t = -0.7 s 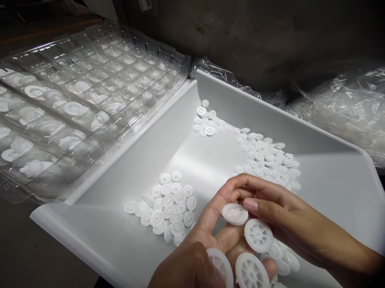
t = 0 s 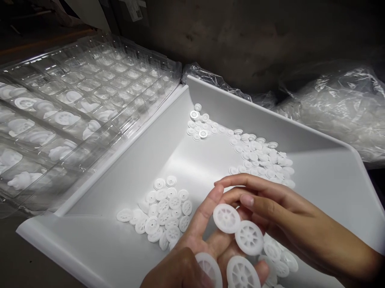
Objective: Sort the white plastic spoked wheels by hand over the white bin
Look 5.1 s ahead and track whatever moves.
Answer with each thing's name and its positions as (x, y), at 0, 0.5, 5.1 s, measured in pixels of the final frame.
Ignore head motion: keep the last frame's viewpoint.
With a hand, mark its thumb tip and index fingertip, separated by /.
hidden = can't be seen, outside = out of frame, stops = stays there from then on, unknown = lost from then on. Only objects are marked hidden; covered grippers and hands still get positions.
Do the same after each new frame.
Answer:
handful of white spoked wheels: (232, 254) (232, 251) (219, 252)
right hand: (236, 189)/(218, 186) (232, 204)/(228, 181) unknown

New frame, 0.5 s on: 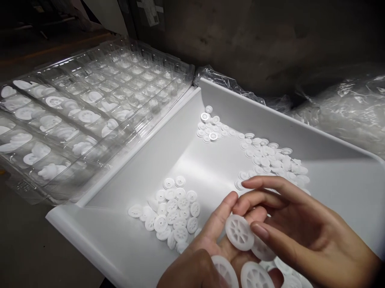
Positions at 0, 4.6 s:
left hand: (250, 241)/(217, 198) (206, 242)/(234, 195)

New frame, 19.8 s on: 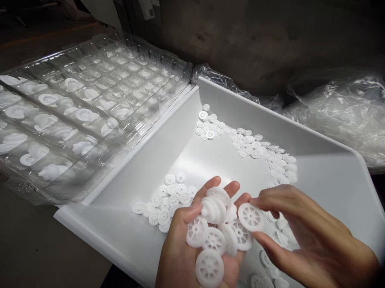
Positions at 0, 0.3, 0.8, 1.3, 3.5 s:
handful of white spoked wheels: (214, 232) (214, 232) (213, 232) (207, 229) (201, 227)
white spoked plastic wheel: (251, 217) (260, 214) (270, 205) (263, 224) hidden
white spoked plastic wheel: (241, 234) (242, 235) (239, 233) (235, 228) (221, 227)
left hand: (200, 195)/(212, 180) (201, 196)/(212, 179) (199, 195)/(210, 177) (198, 194)/(207, 173) (189, 194)/(199, 178)
right hand: (255, 227)/(253, 207) (264, 227)/(264, 207) (277, 204)/(271, 203) (234, 234)/(233, 215) unknown

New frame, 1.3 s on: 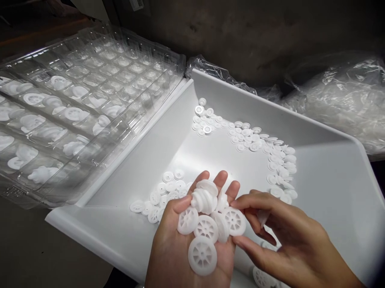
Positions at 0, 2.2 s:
white spoked plastic wheel: (234, 222) (220, 221)
left hand: (196, 189)/(205, 168) (186, 190)/(196, 173)

